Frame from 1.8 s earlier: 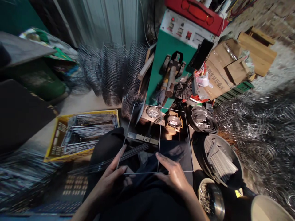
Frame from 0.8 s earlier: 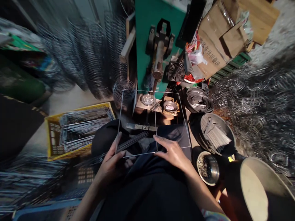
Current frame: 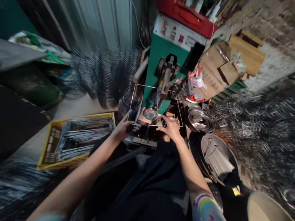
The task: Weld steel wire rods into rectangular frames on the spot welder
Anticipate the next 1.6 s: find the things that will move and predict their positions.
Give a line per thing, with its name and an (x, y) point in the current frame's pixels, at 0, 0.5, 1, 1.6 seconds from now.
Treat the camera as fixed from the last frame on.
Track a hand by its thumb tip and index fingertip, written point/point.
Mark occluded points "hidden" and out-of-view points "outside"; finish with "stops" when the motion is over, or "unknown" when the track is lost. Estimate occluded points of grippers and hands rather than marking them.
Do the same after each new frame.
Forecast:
rectangular steel wire frame: (155, 106) (155, 96) (156, 95) (153, 106)
straight steel cross rod: (157, 106) (156, 96) (156, 95) (154, 106)
left hand: (135, 123)/(132, 111) (137, 108)/(132, 99) (137, 107)/(133, 99) (133, 123)/(129, 111)
right hand: (157, 128)/(162, 115) (162, 111)/(165, 103) (163, 109)/(166, 102) (178, 122)/(177, 122)

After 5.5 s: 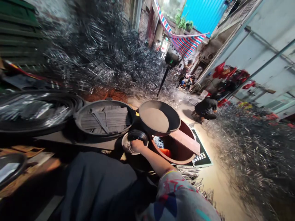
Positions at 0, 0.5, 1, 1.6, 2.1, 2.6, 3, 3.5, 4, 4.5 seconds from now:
small steel pin: hidden (100, 154) outside hidden hidden hidden hidden hidden hidden hidden
right hand: (132, 148)/(133, 147) (102, 159)/(104, 158) outside/(1, 212) unknown

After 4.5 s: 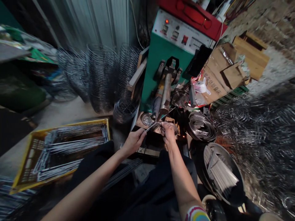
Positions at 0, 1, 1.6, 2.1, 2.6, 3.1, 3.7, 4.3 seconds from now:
rectangular steel wire frame: (159, 121) (160, 122) (100, 139) (31, 158) hidden hidden hidden hidden
bundle of rectangular wire frames: (120, 174) (120, 174) (120, 174) (120, 174) (120, 174) (121, 178) (123, 174) (111, 178)
left hand: (146, 133)/(145, 138) (145, 130)/(144, 133) (87, 148)/(87, 151) (24, 160)/(31, 160) unknown
right hand: (162, 122)/(163, 126) (169, 149)/(169, 154) (189, 160)/(190, 161) (184, 158)/(188, 157) (145, 173)/(141, 161) (149, 167)/(143, 162) (150, 164)/(147, 161) (94, 187)/(94, 186)

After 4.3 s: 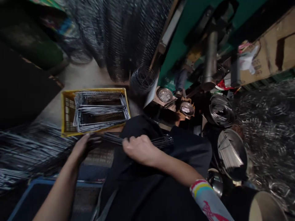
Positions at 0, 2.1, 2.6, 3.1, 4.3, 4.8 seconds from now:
bundle of rectangular wire frames: (136, 141) hidden hidden (142, 151) stops
rectangular steel wire frame: hidden hidden hidden hidden (186, 126) (160, 133)
right hand: (129, 146)/(128, 146) (227, 157)/(228, 159) unknown

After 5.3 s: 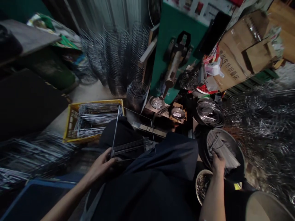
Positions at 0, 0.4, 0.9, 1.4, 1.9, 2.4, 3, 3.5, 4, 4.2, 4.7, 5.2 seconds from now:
rectangular steel wire frame: (134, 135) (130, 131) (153, 131) (154, 131) (154, 131) (158, 131) (157, 128) (157, 127) (157, 126) (157, 125) (158, 127) (161, 88)
straight steel cross rod: hidden (208, 137) (198, 141) (168, 131) (166, 132) (161, 131) (160, 129) (160, 128) (160, 128) (160, 126) (160, 127) (162, 88)
left hand: (120, 157)/(117, 150) (110, 158)/(106, 144) (124, 158)/(120, 141) (127, 155)/(124, 139) (126, 154)/(125, 139) (129, 155)/(128, 139) (127, 155)/(125, 138) (126, 153)/(126, 136) (127, 152)/(126, 135) (129, 153)/(126, 135) (130, 152)/(128, 134) (140, 102)/(137, 92)
right hand: (212, 151)/(211, 149) (208, 147)/(208, 142) (193, 161)/(196, 144) (166, 161)/(164, 142) (163, 161)/(160, 143) (160, 163)/(157, 143) (159, 165)/(155, 144) (159, 164)/(155, 143) (159, 162)/(156, 141) (158, 161)/(156, 141) (159, 159)/(156, 141) (164, 107)/(167, 99)

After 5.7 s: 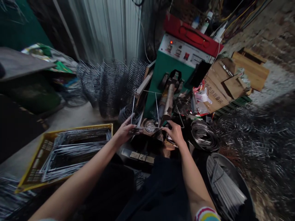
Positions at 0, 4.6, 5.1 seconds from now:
rectangular steel wire frame: (156, 110) hidden (160, 149)
small steel pin: hidden (229, 201) (168, 151)
right hand: (163, 127)/(165, 121) (227, 203)/(224, 197) (168, 153)/(167, 157)

